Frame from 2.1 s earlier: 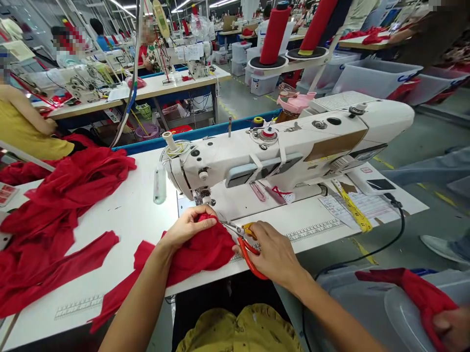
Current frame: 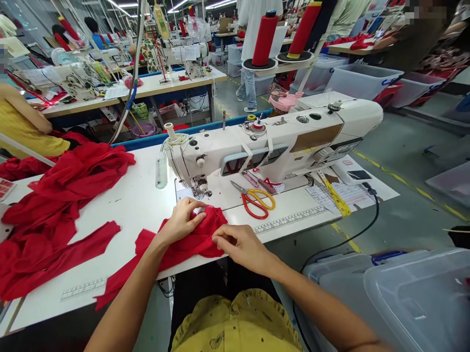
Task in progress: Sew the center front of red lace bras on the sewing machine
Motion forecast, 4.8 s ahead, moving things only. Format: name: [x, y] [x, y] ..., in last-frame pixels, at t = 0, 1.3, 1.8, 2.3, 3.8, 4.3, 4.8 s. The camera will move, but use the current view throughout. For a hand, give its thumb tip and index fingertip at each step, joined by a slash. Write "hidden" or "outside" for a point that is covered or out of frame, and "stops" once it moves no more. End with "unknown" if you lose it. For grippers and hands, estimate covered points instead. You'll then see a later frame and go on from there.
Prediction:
red lace bra: [195, 238] [227, 229] [225, 232] [226, 231] [218, 240] [222, 240] [219, 239]
left hand: [204, 212]/[205, 209] [225, 211]/[228, 206] [226, 210]/[223, 215] [225, 210]/[223, 213] [212, 234]/[216, 233] [214, 240]/[222, 240] [214, 245]/[219, 246]
right hand: [216, 238]/[215, 245] [240, 208]/[245, 218] [230, 213]/[225, 212] [229, 207]/[229, 210] [236, 231]/[225, 233] [242, 232]/[233, 236] [235, 238]/[227, 240]

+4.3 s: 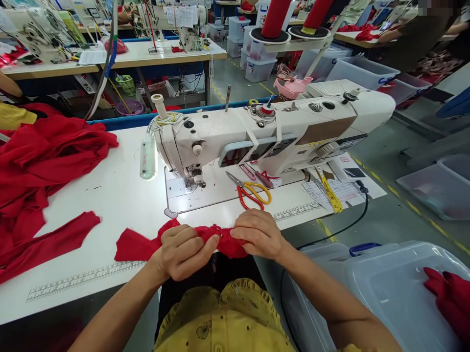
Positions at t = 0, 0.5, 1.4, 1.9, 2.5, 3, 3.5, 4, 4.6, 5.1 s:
red lace bra: [219, 241] [215, 239] [213, 239] [209, 241] [176, 266] [177, 230] [191, 224] [193, 214] [190, 218] [190, 219]
scissors with red and yellow handles: [248, 191] [248, 191] [248, 191] [248, 191] [248, 191] [248, 191] [248, 191] [248, 191] [248, 187] [238, 204]
left hand: [209, 239]/[219, 240] [209, 246]/[214, 247] [208, 246]/[216, 248] [208, 221]/[205, 223] [164, 247]/[165, 250] [173, 207]/[173, 205] [185, 236]/[187, 213] [182, 209]/[178, 195] [183, 205]/[180, 203] [184, 206]/[183, 190]
right hand: [240, 231]/[231, 236] [233, 238]/[224, 240] [231, 245]/[220, 247] [216, 219]/[212, 220] [243, 221]/[225, 230] [190, 223]/[182, 218] [212, 209]/[215, 209] [202, 213]/[195, 204] [256, 195]/[252, 188] [238, 201]/[247, 193]

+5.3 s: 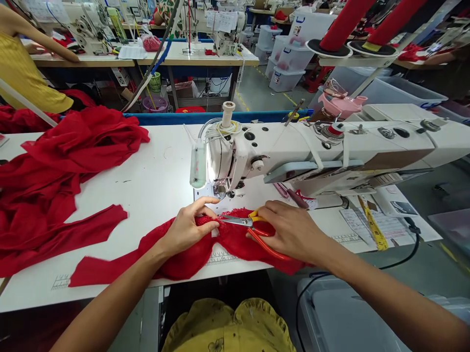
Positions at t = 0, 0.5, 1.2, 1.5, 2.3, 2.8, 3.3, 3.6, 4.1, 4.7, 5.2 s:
red lace bra: [222, 237] [221, 235] [217, 232] stops
scissors with red and yellow handles: [254, 227] [250, 225] [265, 194] stops
left hand: [217, 221]/[219, 203] [217, 222]/[217, 202] [212, 223]/[216, 220] [208, 235]/[214, 222] [212, 232]/[213, 217] [211, 234]/[214, 217] stops
right hand: [253, 229]/[260, 222] [250, 226]/[259, 225] [228, 227]/[217, 222] [225, 225]/[216, 217] [221, 223]/[215, 211] [222, 223]/[215, 212] [225, 225]/[214, 217] stops

